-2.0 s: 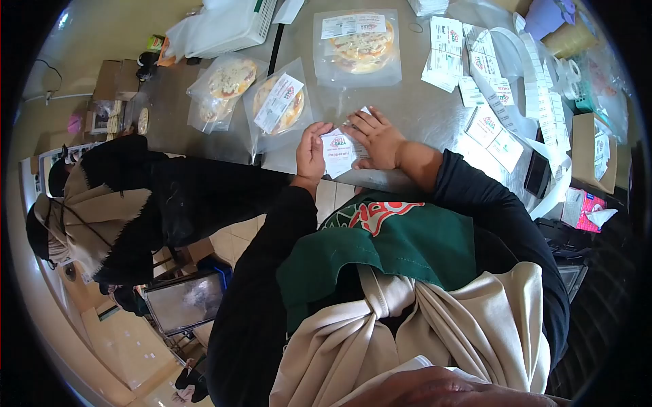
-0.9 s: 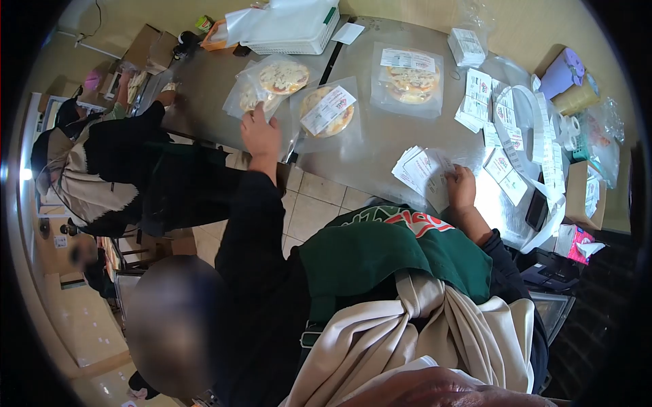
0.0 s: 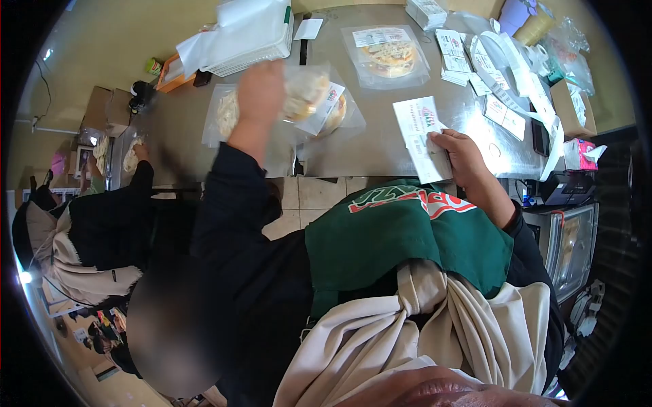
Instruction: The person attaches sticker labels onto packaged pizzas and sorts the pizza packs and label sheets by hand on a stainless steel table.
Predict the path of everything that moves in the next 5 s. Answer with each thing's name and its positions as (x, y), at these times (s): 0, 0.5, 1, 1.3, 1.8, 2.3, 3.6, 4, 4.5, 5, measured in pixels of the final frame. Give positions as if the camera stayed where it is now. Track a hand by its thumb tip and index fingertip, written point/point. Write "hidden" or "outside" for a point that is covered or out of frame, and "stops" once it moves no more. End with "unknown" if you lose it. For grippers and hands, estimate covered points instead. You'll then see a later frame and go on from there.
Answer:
bagged cheese pizza: (304, 92) (317, 104) (312, 105) (315, 106) (315, 106) hidden hidden hidden hidden hidden
bagged cheese pizza: (227, 114) (227, 114) (227, 114) (227, 114) (240, 111) (308, 96) (319, 108) (319, 108) (319, 108) hidden
bagged cheese pizza: hidden hidden hidden hidden hidden hidden (232, 113) (241, 111) (291, 81) (318, 81)
white printed pizza label: (423, 138) (357, 154) (315, 110) (318, 113) (318, 113) hidden hidden hidden hidden hidden
white printed pizza label: hidden hidden hidden hidden (444, 141) (449, 126) (306, 99) (306, 99) (306, 99) hidden
white printed pizza label: hidden hidden hidden hidden hidden hidden hidden (445, 138) (449, 133) (445, 112)
left hand: (277, 72)/(277, 66) (313, 133)/(312, 122) (318, 142)/(317, 131) (304, 131)/(297, 116) (213, 121)/(215, 114) (272, 75)/(273, 70) (242, 138)/(232, 121) (206, 119)/(207, 109) (253, 60)/(252, 55) (294, 90)/(294, 79)
right hand: (433, 135)/(426, 136) (362, 142)/(360, 147) (329, 122)/(323, 121) (366, 134)/(367, 133) (452, 150)/(458, 129) (460, 122)/(462, 122) (390, 134)/(387, 136) (457, 156)/(464, 134) (462, 140)/(467, 136) (462, 119)/(462, 119)

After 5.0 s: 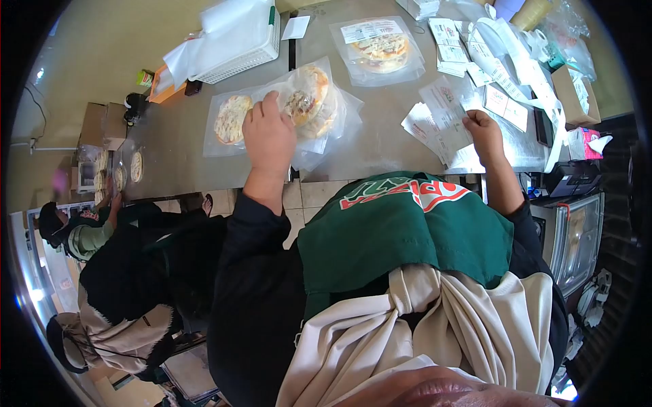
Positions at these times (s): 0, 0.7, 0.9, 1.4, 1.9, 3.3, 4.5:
bagged cheese pizza: (307, 96) (300, 104) (294, 109) (292, 108) (294, 120) hidden hidden
bagged cheese pizza: (232, 120) (232, 120) (232, 120) (232, 120) (232, 120) (311, 121) (295, 121)
white printed pizza label: (447, 115) (313, 120) (307, 114) (301, 101) (280, 106) hidden hidden
white printed pizza label: hidden hidden hidden hidden hidden (437, 131) (275, 112)
left hand: (282, 110)/(279, 97) (287, 123)/(284, 119) (295, 128)/(293, 123) (301, 134)/(298, 128) (275, 138)/(270, 125) (300, 110)/(295, 98) (289, 140)/(271, 134)
right hand: (464, 119)/(464, 117) (330, 112)/(330, 121) (325, 115)/(325, 123) (331, 126)/(325, 123) (378, 131)/(378, 136) (459, 123)/(447, 123) (369, 139)/(367, 148)

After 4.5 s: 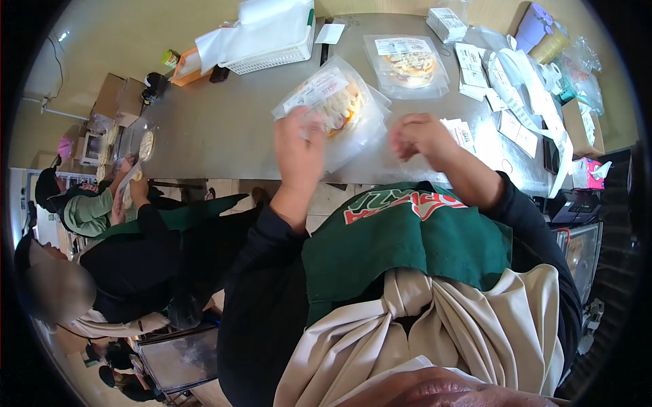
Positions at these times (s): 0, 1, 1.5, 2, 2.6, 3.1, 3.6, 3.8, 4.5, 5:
bunch of several labeled bagged pizzas: hidden (332, 105) (338, 90) (320, 116) (292, 145) (312, 135) (508, 131) (531, 166) (507, 150) (510, 152)
small stack of labeled bagged pizzas: (407, 65) (407, 65) (407, 65) (407, 65) (408, 64) (430, 58) (595, 246) (581, 301) (578, 338) (551, 337)
left hand: (322, 120)/(304, 113) (336, 132)/(332, 121) (327, 114)/(328, 117) (287, 117)/(291, 116) (249, 160)/(255, 154) (266, 140)/(271, 135) (485, 100)/(484, 105) (523, 124)/(523, 131) (502, 117)/(503, 126) (509, 119)/(509, 127)

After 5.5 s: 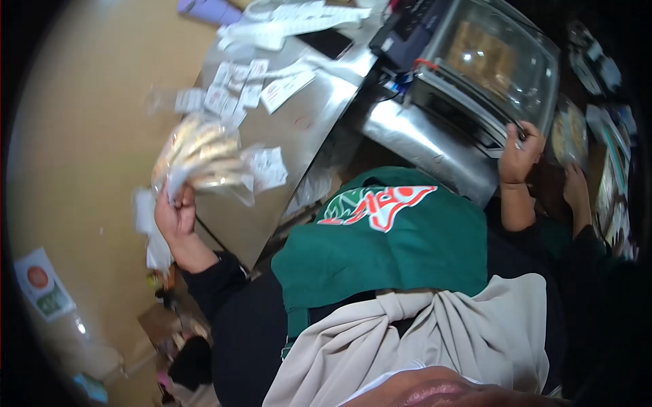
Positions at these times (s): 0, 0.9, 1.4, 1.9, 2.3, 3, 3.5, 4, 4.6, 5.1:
bunch of several labeled bagged pizzas: (201, 155) (274, 140) (541, 125) (586, 154) (585, 159) (592, 157) (579, 146) (579, 146) (579, 146) hidden
left hand: (164, 179)/(171, 178) (251, 181)/(256, 154) (511, 115)/(502, 113) (583, 125)/(580, 117) (581, 135)/(580, 120) (593, 127)/(586, 117) (576, 128)/(573, 111) (544, 154)/(557, 138) (284, 222)/(274, 210) (227, 280)/(217, 276)
right hand: (511, 125)/(520, 123) (339, 115)/(301, 144) (569, 157)/(554, 128) (595, 188)/(590, 173) (584, 209)/(580, 204) (571, 195)/(587, 203) (548, 205)/(564, 208) (539, 210)/(559, 206) (345, 175)/(338, 154) (257, 196)/(246, 175)

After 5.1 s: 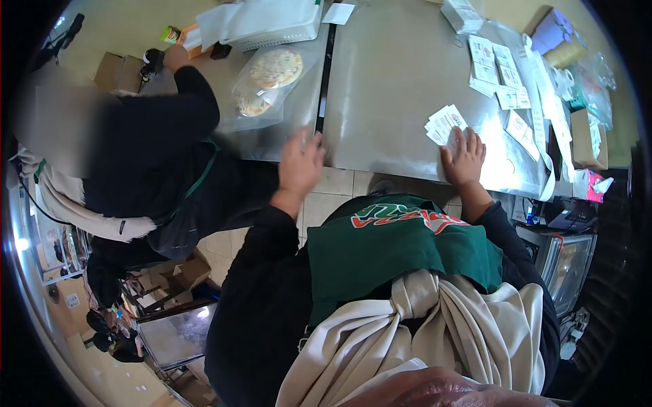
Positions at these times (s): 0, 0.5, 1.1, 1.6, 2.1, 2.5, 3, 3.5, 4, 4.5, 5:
bagged cheese pizza: (275, 69) (278, 71) (386, 85) (385, 89) stops
bagged cheese pizza: (253, 100) (253, 100) (253, 100) (253, 100) (253, 100) (253, 100) (271, 80) (271, 83) (285, 77) (409, 92) (433, 89)
white printed pizza label: hidden hidden (464, 134) (408, 151) (380, 86) stops
white printed pizza label: hidden hidden hidden hidden hidden hidden (472, 132) (467, 135) (467, 136) (469, 132) (468, 151)
left hand: (320, 152)/(317, 136) (256, 65)/(260, 55) (383, 97)/(389, 84) (370, 117)/(370, 115) (326, 115)/(323, 103) (252, 115)/(252, 100) (249, 109)/(246, 87) (245, 116)/(249, 102) (250, 49)/(253, 42) (376, 83)/(384, 71) (396, 119)/(397, 93)
right hand: (445, 148)/(460, 128) (455, 147)/(469, 133) (469, 140)/(482, 140) (420, 158)/(420, 159) (392, 108)/(389, 103) (457, 143)/(471, 129) (474, 142)/(483, 138) (475, 149)/(480, 143) (475, 149)/(479, 143) (475, 149)/(480, 144) (478, 165)/(471, 161)

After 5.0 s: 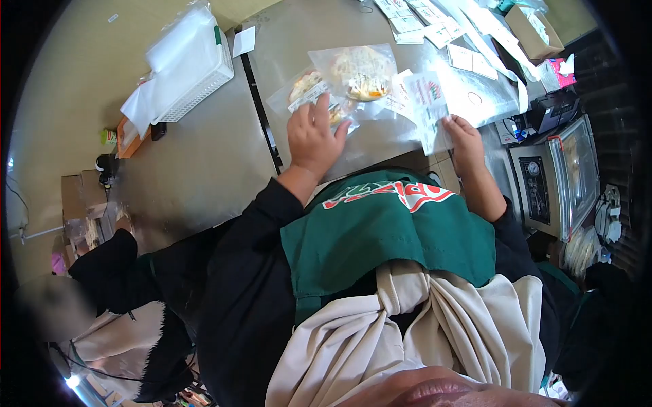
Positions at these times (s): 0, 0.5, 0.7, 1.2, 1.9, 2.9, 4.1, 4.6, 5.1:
bagged cheese pizza: (311, 96) (311, 96) (311, 96) (311, 96) (321, 97) (355, 14) (362, 37) stops
bagged cheese pizza: (362, 73) (368, 64) (377, 65) (373, 68) (359, 45) (359, 45) hidden hidden hidden
bagged cheese pizza: hidden hidden hidden hidden hidden (222, 121) (211, 134) (303, 119) (311, 113)
white printed pizza label: (308, 96) (308, 96) (308, 96) (308, 96) (319, 95) outside (361, 34) stops
white printed pizza label: (430, 111) (387, 91) (375, 61) (371, 59) (351, 31) hidden hidden hidden hidden
white printed pizza label: hidden hidden hidden hidden hidden hidden hidden (422, 103) (402, 133)
left hand: (342, 122)/(330, 96) (352, 100)/(346, 102) (358, 107)/(352, 108) (352, 98)/(350, 111) (307, 127)/(299, 136) (319, 20)/(319, 28) (190, 143)/(187, 134) (293, 130)/(290, 113) (317, 141)/(311, 131)
right hand: (446, 120)/(438, 118) (397, 100)/(393, 98) (380, 83)/(374, 77) (419, 85)/(423, 96) (413, 98)/(420, 87) (418, 111)/(423, 95) (418, 109)/(429, 90) (426, 103)/(434, 94) (417, 126)/(413, 128)

